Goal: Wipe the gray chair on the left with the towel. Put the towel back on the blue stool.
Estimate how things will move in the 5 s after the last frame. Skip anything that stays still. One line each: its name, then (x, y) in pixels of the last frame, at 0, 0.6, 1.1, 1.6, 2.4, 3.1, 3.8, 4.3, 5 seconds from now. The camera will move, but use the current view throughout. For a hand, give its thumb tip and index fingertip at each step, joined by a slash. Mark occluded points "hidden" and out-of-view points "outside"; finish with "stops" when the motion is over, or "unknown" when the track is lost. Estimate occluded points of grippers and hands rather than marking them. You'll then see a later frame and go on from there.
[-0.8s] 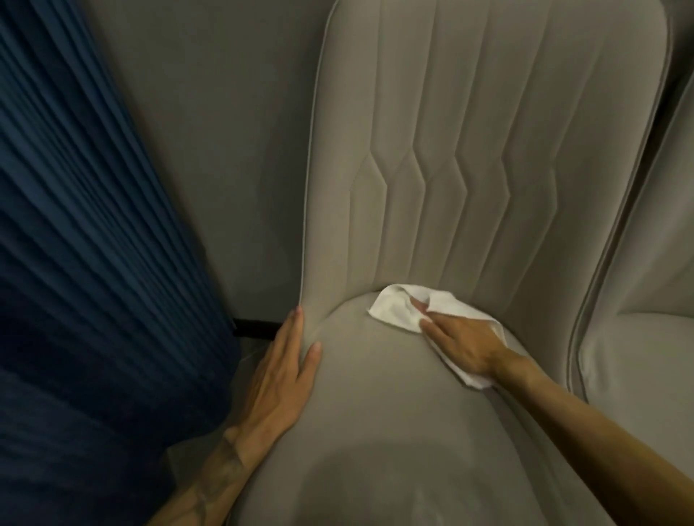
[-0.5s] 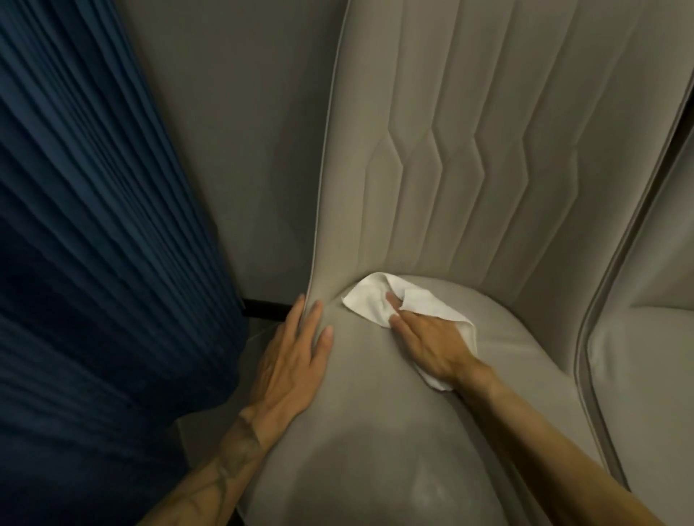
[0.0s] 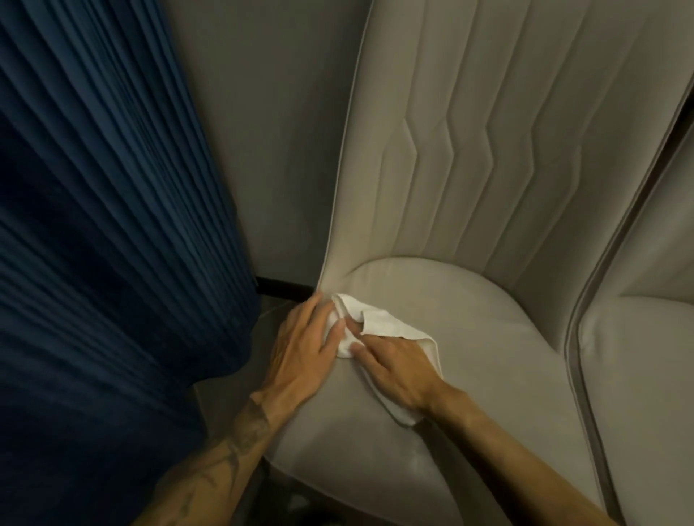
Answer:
white towel: (382, 334) outside hidden hidden hidden hidden hidden hidden outside
left hand: (338, 322)/(329, 305) (515, 325)/(463, 262) unknown
right hand: (358, 343)/(350, 339) outside/(663, 236) unknown

